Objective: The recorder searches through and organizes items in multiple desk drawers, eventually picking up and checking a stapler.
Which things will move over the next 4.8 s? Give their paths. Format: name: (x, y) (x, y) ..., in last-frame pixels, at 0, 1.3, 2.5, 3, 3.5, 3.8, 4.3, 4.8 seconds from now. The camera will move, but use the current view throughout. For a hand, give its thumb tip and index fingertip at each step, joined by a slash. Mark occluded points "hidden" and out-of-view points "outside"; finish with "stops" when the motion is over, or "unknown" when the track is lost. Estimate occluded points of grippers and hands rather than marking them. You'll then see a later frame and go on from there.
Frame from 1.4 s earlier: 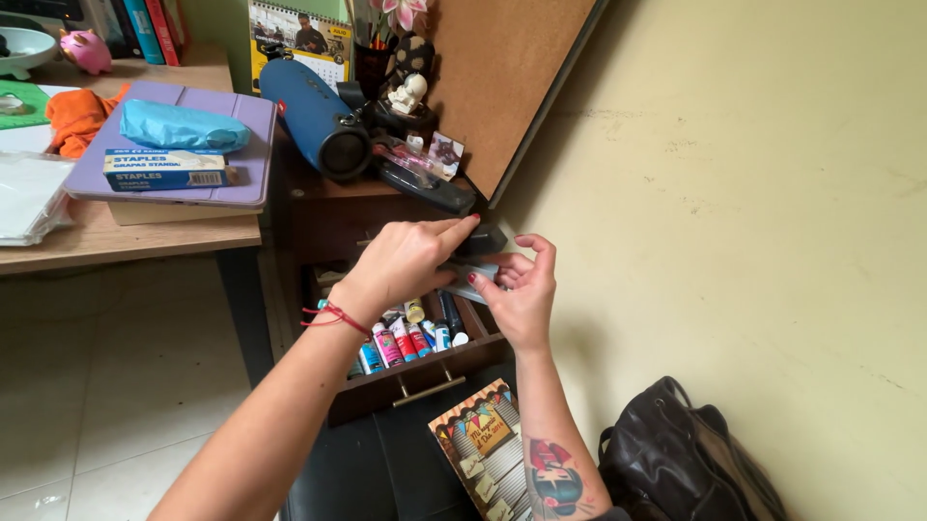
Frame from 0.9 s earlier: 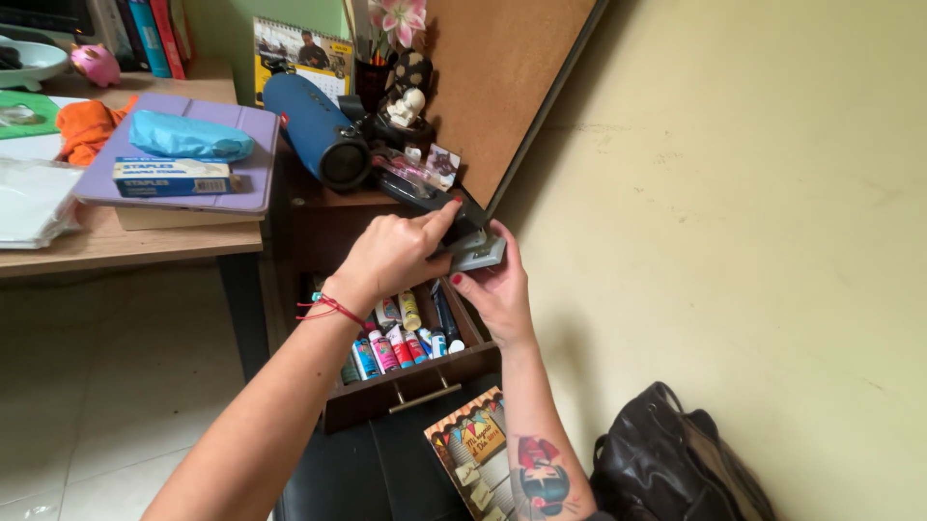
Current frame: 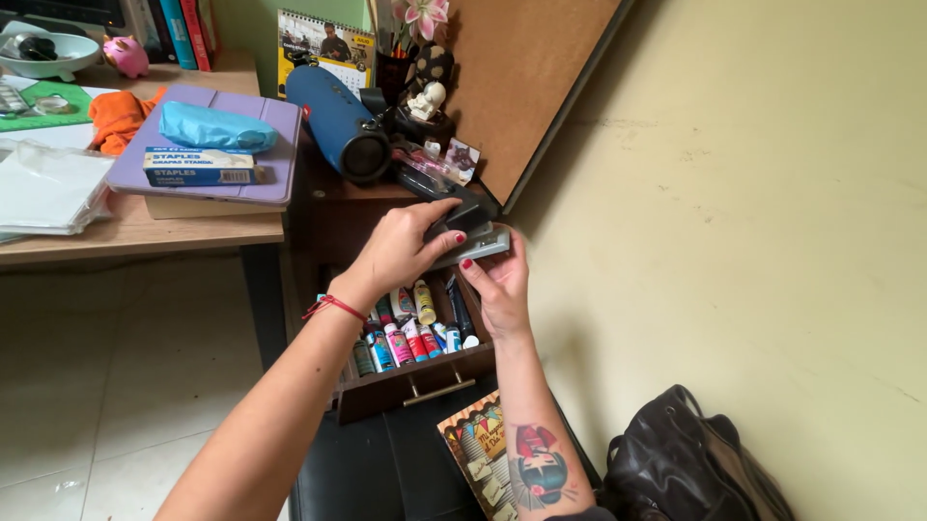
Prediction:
gray and black stapler: (471, 236) (474, 320) (445, 312) hidden hidden hidden hidden (444, 294)
small metal pliers: hidden hidden hidden hidden hidden (434, 287) (417, 301) (416, 305)
left hand: (459, 239)/(454, 200) (448, 342)/(440, 316) (449, 351)/(443, 316) (449, 349)/(438, 315) stops
right hand: (465, 261)/(490, 225) (470, 338)/(471, 330) (453, 320)/(459, 326) (434, 292)/(439, 280) (441, 302)/(441, 297) (440, 290)/(440, 284) (433, 305)/(442, 294) (450, 316)/(456, 309)

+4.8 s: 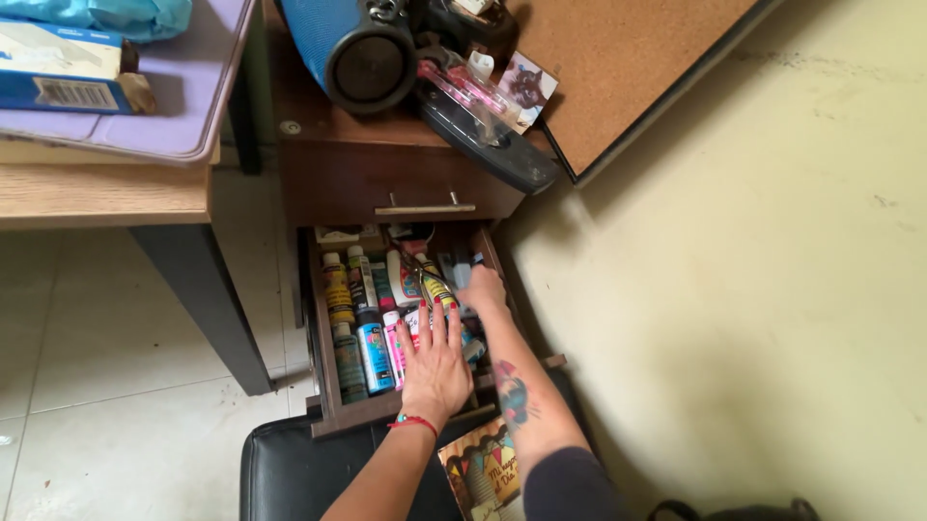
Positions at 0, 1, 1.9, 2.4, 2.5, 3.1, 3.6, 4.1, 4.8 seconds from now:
gray and black stapler: (461, 271) (454, 236) stops
blue and white box of staples: (65, 72) (65, 72) (65, 72) (65, 72) (65, 72) (65, 72) (65, 72) (23, 53) (372, 232)
small metal pliers: (422, 274) (441, 269) hidden hidden hidden hidden hidden hidden hidden
left hand: (460, 360)/(448, 307) (463, 354)/(447, 306) (459, 357)/(451, 305) (445, 361)/(432, 363) (428, 370)/(417, 374) (228, 146)/(218, 106) (164, 113)/(162, 95) (74, 92)/outside (352, 279)/(320, 221)
right hand: (464, 293)/(472, 283) (452, 269)/(450, 265) (474, 310)/(470, 289) (476, 331)/(477, 330) (479, 332)/(480, 332) (476, 328)/(476, 338) (413, 300)/(414, 294) (126, 75)/outside (405, 242)/(415, 201)

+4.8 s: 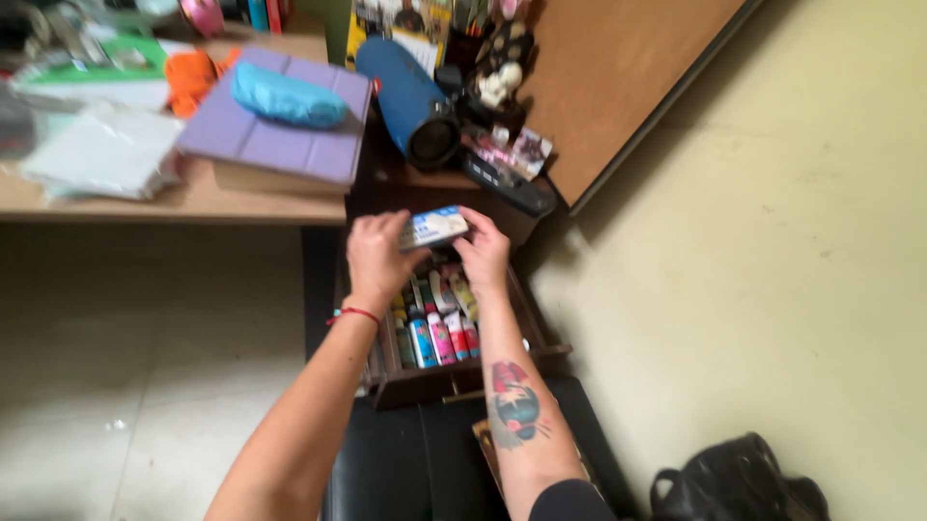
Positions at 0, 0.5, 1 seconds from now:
blue and white box of staples: (433, 229) (464, 314) (449, 296)
left hand: (423, 254)/(407, 214) (457, 337)/(445, 308) (444, 327)/(424, 294)
right hand: (455, 237)/(462, 208) (471, 310)/(476, 293) (468, 291)/(476, 290)

